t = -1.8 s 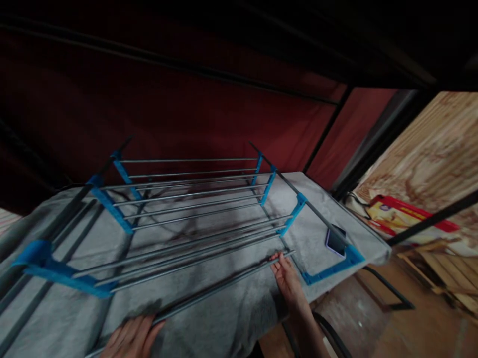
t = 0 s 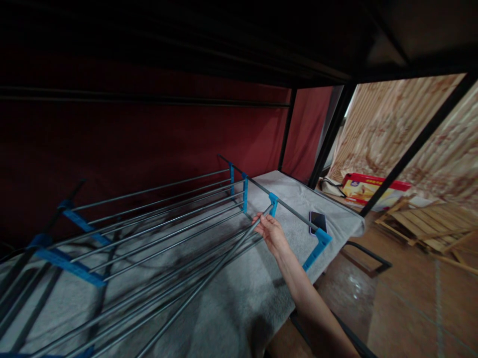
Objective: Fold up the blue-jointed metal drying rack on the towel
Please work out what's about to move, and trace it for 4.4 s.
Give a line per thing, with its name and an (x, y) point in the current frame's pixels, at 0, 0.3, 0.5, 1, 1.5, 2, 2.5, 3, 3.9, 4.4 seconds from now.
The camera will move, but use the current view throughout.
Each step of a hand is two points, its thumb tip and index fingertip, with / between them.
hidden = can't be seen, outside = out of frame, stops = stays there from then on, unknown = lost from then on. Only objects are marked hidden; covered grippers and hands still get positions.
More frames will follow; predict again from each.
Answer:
gray metal rod: (223, 263) (223, 263) (219, 273) (208, 313) (214, 313) (214, 314) (219, 314) (219, 313) (227, 307) (229, 305)
right hand: (260, 216)/(259, 216) (261, 215)/(261, 217) (263, 220)/(264, 224) (264, 256)/(268, 260) (267, 266)/(267, 263) (267, 265)/(266, 264) (272, 271)/(271, 265) (272, 266)/(273, 263) (276, 261)/(277, 259) (276, 261)/(277, 260)

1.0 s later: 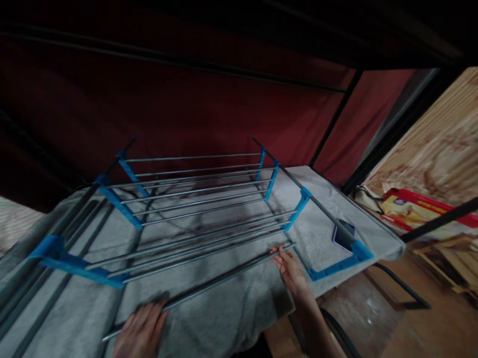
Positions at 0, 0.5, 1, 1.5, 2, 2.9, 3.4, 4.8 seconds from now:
gray metal rod: (218, 279) (223, 281) (222, 282) (227, 283) (227, 283) (235, 280) (237, 279) (229, 280)
left hand: (154, 321)/(166, 310) (155, 317)/(159, 310) (156, 315)/(161, 309) (156, 317)/(164, 308) (161, 316)/(167, 308) (176, 316)/(178, 312) (177, 316)/(180, 310) (174, 311)/(175, 307)
right hand: (280, 248)/(282, 252) (280, 257)/(280, 255) (280, 257)/(278, 255) (284, 264)/(283, 257) (285, 259)/(286, 256) (289, 255)/(290, 254) stops

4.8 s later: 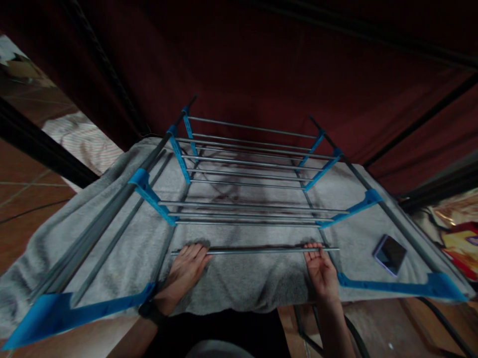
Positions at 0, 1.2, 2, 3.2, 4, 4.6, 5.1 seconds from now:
gray metal rod: (256, 251) (256, 251) (254, 251) (254, 264) stops
left hand: (209, 257)/(209, 254) (209, 256)/(207, 254) (200, 257)/(207, 251) (197, 276)/(202, 268) (202, 271)/(203, 264) (201, 270)/(204, 265) (203, 270)/(205, 261)
right hand: (320, 248)/(319, 246) (318, 248)/(319, 246) (317, 248)/(318, 247) (318, 258)/(318, 256) (317, 257)/(316, 253) stops

